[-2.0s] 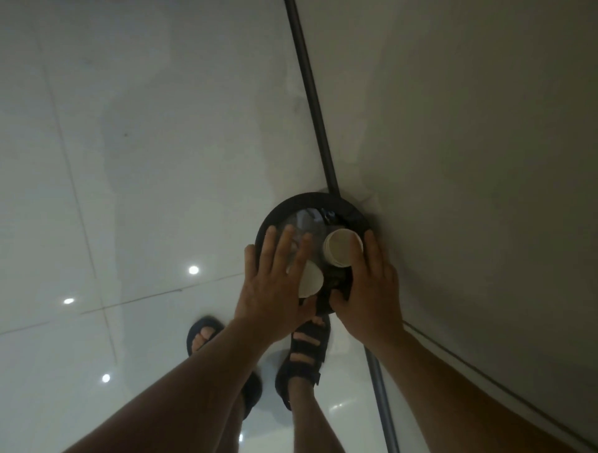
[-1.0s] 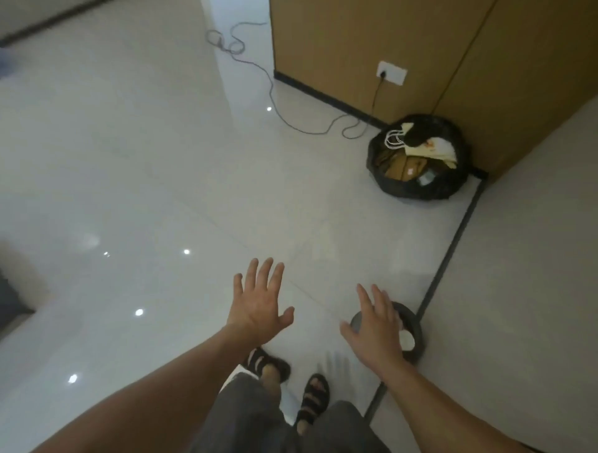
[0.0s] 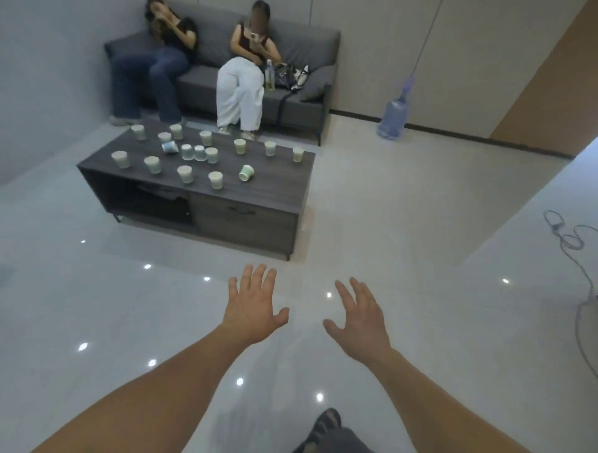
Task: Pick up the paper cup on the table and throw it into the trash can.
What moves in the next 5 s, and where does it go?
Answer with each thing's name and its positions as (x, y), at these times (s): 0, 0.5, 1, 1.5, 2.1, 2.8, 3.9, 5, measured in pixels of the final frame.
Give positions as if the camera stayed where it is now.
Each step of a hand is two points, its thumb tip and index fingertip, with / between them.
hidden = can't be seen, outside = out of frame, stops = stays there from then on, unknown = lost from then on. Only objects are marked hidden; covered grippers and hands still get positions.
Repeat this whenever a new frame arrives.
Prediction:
green and white paper cup: (246, 173) (246, 173) (246, 173) (246, 173) (244, 176) (220, 152) (197, 130) (311, 195)
blue and white paper cup: (216, 179) (216, 179) (216, 179) (216, 179) hidden hidden (218, 139) (314, 229)
left hand: (288, 307)/(271, 267) (239, 209)/(219, 186) (215, 166)/(200, 149) (212, 140)/(203, 127) (234, 160)/(226, 151) (224, 153)/(219, 149) (201, 132)/(191, 124) (301, 198)/(325, 190)
right hand: (325, 317)/(341, 279) (274, 211)/(280, 186) (246, 175)/(252, 158) (237, 149)/(242, 140) (242, 169)/(249, 169) (223, 145)/(224, 145) (217, 140)/(216, 132) (306, 221)/(333, 221)

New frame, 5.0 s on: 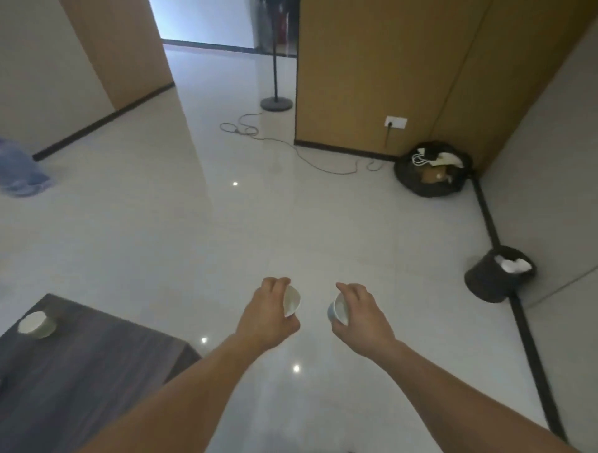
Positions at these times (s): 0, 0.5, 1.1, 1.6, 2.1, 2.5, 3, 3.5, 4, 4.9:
green and white paper cup: (291, 301) (425, 240) (538, 215) (580, 194) (549, 227) (520, 263) (511, 266) stops
blue and white paper cup: (338, 309) (461, 260) (571, 241) outside (579, 223) (534, 254) (522, 263) (526, 254) hidden hidden
left hand: (296, 316)/(287, 279) (429, 250)/(427, 222) (541, 222)/(546, 203) (586, 200)/(585, 183) (557, 230)/(553, 219) (524, 267)/(522, 255) (513, 269)/(510, 258) (521, 258)/(510, 240) (535, 185)/(519, 170) (522, 156)/(496, 141)
right hand: (332, 317)/(339, 282) (454, 263)/(469, 241) (564, 240)/(589, 230) outside (572, 224)/(585, 217) (529, 255)/(537, 248) (516, 264)/(524, 256) (524, 265)/(533, 249) (537, 196)/(547, 183) (531, 160)/(522, 140)

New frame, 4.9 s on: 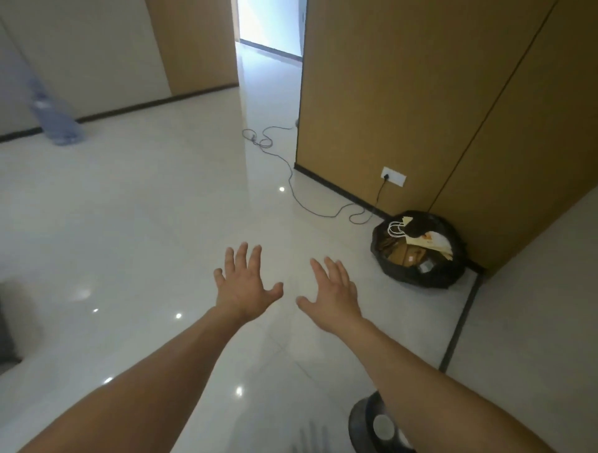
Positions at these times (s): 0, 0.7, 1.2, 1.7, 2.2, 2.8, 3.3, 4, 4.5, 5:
left hand: (281, 281)/(255, 243) outside outside outside outside outside outside outside outside outside
right hand: (298, 294)/(316, 256) outside outside outside outside outside outside outside outside outside

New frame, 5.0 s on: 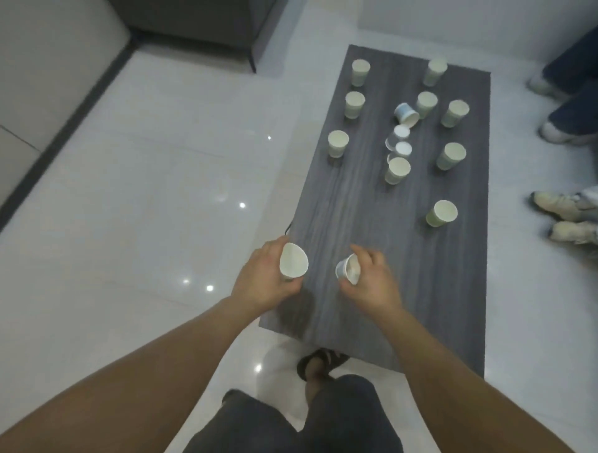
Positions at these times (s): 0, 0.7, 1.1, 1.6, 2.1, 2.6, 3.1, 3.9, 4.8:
green and white paper cup: (293, 262) outside outside outside outside outside outside outside outside
blue and white paper cup: (348, 269) outside outside outside outside outside outside outside outside
left hand: (303, 278)/(288, 236) outside outside outside outside outside outside outside outside
right hand: (340, 275)/(352, 246) outside outside outside outside outside outside outside outside

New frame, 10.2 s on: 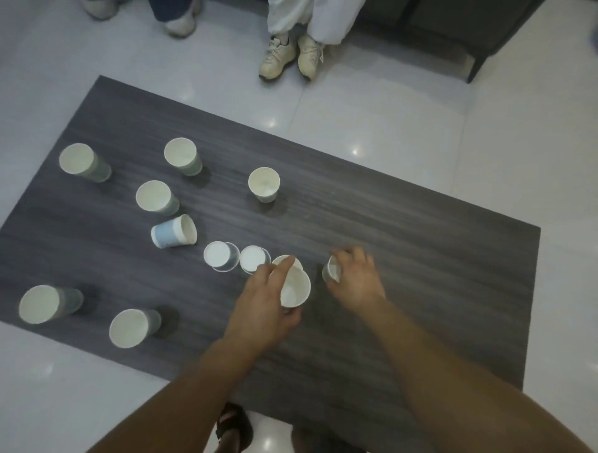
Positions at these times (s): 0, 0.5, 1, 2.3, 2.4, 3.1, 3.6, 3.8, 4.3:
white paper cup: (293, 287) (286, 367) outside hidden hidden hidden outside outside outside
yellow-green paper cup: (333, 270) (351, 421) outside hidden hidden hidden outside outside outside
left hand: (298, 307)/(291, 257) (278, 418)/(285, 342) outside unknown
right hand: (328, 276)/(331, 248) (336, 451)/(363, 388) outside unknown

